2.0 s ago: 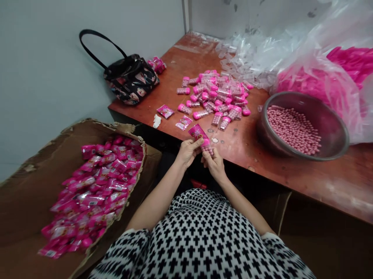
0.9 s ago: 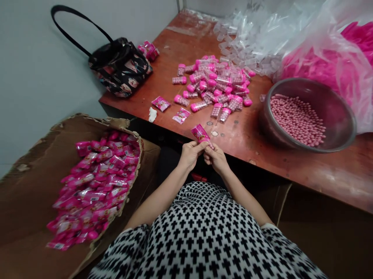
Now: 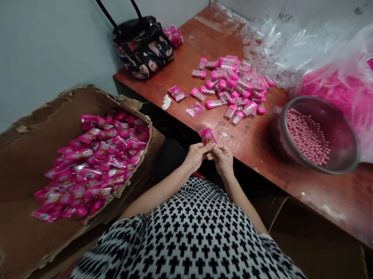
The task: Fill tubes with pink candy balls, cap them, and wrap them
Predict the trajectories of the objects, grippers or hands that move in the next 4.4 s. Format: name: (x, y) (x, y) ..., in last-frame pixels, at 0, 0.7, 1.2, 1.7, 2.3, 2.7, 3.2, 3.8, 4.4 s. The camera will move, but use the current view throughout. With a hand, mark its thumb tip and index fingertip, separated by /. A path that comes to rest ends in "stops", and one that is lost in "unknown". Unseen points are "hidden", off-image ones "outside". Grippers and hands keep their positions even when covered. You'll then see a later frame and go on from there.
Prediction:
pink printed wrapper: (195, 109) (195, 109) (196, 108) (199, 123) (207, 135) (197, 131) (207, 136) (204, 135) (205, 130)
pink-capped candy tube: (230, 112) (230, 112) (230, 112) (230, 112) (230, 112) (234, 111) (216, 128) (213, 147) (214, 143)
left hand: (215, 146)/(214, 149) (189, 118)/(184, 109) (193, 112)/(195, 108) (195, 116)/(198, 120) (207, 133)/(205, 136) (195, 126)/(194, 131) (211, 137)/(210, 138) (203, 130)/(202, 133) (209, 132)/(208, 134)
right hand: (214, 147)/(216, 148) (202, 139)/(203, 144) (205, 116)/(207, 117) (199, 117)/(201, 108) (226, 111)/(233, 111) (231, 116)/(232, 118) (213, 133)/(215, 134) (213, 148)/(211, 150) (213, 144)/(213, 146)

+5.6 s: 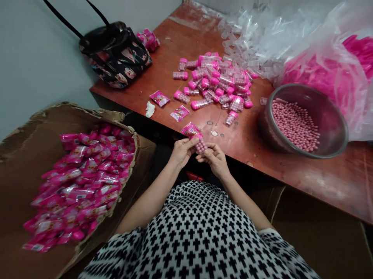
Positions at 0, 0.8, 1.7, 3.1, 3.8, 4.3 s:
pink printed wrapper: (192, 132) (101, 138) hidden hidden hidden hidden
pink-capped candy tube: (199, 144) (101, 138) hidden hidden hidden hidden
pink printed wrapper: (180, 113) (180, 113) (182, 112) (188, 133) (188, 132) (190, 129)
pink-capped candy tube: (231, 119) (231, 119) (231, 119) (220, 127) (201, 143) (200, 143)
left hand: (200, 139)/(199, 141) (134, 134)/(144, 126) (178, 115)/(179, 112) (185, 130)/(185, 131) (187, 129)/(188, 131) (193, 129)/(192, 134)
right hand: (205, 150)/(204, 145) (188, 142)/(191, 144) (190, 142)/(192, 146) (220, 126)/(220, 132) (200, 147)/(201, 147) (200, 146)/(199, 146)

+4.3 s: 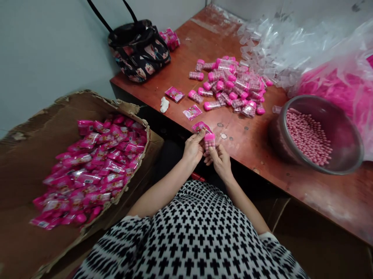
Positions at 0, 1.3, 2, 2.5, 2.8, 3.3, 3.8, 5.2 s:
pink printed wrapper: (192, 112) (192, 112) (192, 112) (197, 110) (195, 132) (187, 131) (190, 127) (199, 126)
pink-capped candy tube: (212, 105) (212, 105) (212, 105) (212, 105) (212, 105) (210, 109) (203, 138) (205, 139)
left hand: (206, 129)/(204, 134) (211, 139)/(208, 142) (191, 116)/(189, 109) (194, 117)/(195, 113) (194, 128)/(196, 131) (187, 125)/(187, 129) (187, 122)/(188, 126) (205, 133)/(204, 138)
right hand: (210, 147)/(209, 147) (211, 148)/(212, 144) (206, 141)/(206, 144) (204, 118)/(208, 114) (197, 129)/(197, 119) (212, 112)/(214, 109) (202, 142)/(202, 144) (201, 143)/(203, 146)

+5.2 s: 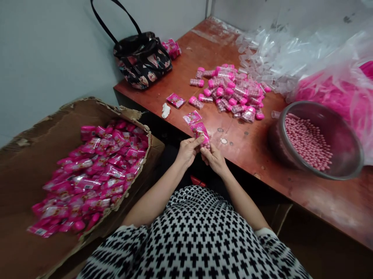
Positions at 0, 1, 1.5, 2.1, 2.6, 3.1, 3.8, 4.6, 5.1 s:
pink printed wrapper: (200, 132) (110, 135) hidden hidden hidden hidden hidden hidden hidden
pink-capped candy tube: (206, 144) (110, 135) hidden hidden hidden hidden hidden hidden hidden
pink printed wrapper: hidden (193, 117) (193, 117) (194, 118) (193, 130) (178, 129) (182, 129) (193, 126) (193, 128)
pink-capped candy tube: (196, 102) (196, 102) (196, 102) (196, 102) (196, 102) (195, 103) (197, 139) (202, 139) (200, 140)
left hand: (206, 139)/(205, 143) (142, 128)/(151, 122) (190, 120)/(192, 120) (189, 119)/(191, 119) (193, 128)/(196, 130) (183, 129)/(182, 133) (185, 126)/(186, 132) (201, 132)/(198, 140) (201, 135)/(200, 140)
right hand: (202, 148)/(204, 151) (203, 144)/(204, 148) (206, 140)/(206, 145) (205, 121)/(205, 121) (194, 126)/(195, 117) (194, 106)/(199, 105) (194, 144)/(196, 147) (199, 144)/(200, 146) (202, 145)/(204, 141)

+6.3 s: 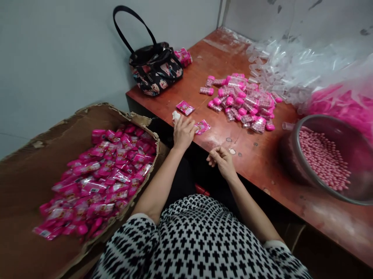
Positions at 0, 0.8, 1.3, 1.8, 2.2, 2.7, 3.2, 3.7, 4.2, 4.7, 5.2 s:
pink printed wrapper: (202, 126) (224, 147) (220, 147) (216, 145) (259, 161) (344, 202) (318, 168) (304, 163) (248, 159) hidden hidden
pink-capped candy tube: (259, 124) (259, 124) (259, 123) (226, 156) (250, 168) (284, 180) (276, 169) (272, 163) (236, 160) hidden hidden
left hand: (197, 130)/(198, 124) (220, 148)/(218, 149) (216, 143)/(214, 144) (213, 140)/(214, 142) (249, 151)/(244, 154) (299, 175)/(284, 168) (281, 160)/(279, 162) (272, 164)/(270, 161) (241, 164)/(236, 165) (199, 133)/(197, 125) (202, 132)/(204, 128)
right hand: (211, 151)/(212, 155) (218, 147)/(218, 137) (255, 126)/(263, 125) (231, 162)/(226, 160) (256, 174)/(247, 171) (287, 191)/(275, 177) (282, 174)/(268, 168) (273, 163)/(268, 160) (238, 164)/(238, 159) (220, 156)/(219, 159) (212, 136)/(216, 131)

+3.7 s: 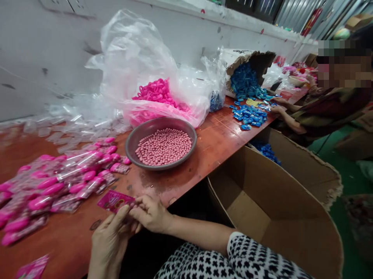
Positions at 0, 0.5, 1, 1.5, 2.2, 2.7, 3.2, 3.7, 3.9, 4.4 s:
pink printed wrapper: (117, 202) outside hidden hidden hidden hidden hidden hidden hidden hidden
pink-capped candy tube: (131, 206) outside hidden hidden hidden hidden hidden hidden hidden hidden
pink printed wrapper: (32, 269) (32, 269) (32, 269) outside outside outside outside outside outside outside
pink-capped candy tube: hidden hidden hidden hidden hidden (96, 186) (64, 244) outside outside outside
left hand: (131, 208)/(129, 207) outside outside outside outside outside outside outside outside outside
right hand: (125, 211)/(131, 205) outside/(86, 268) outside outside (50, 230)/(72, 211) (87, 198)/(103, 186) (60, 255)/(73, 239) outside outside outside

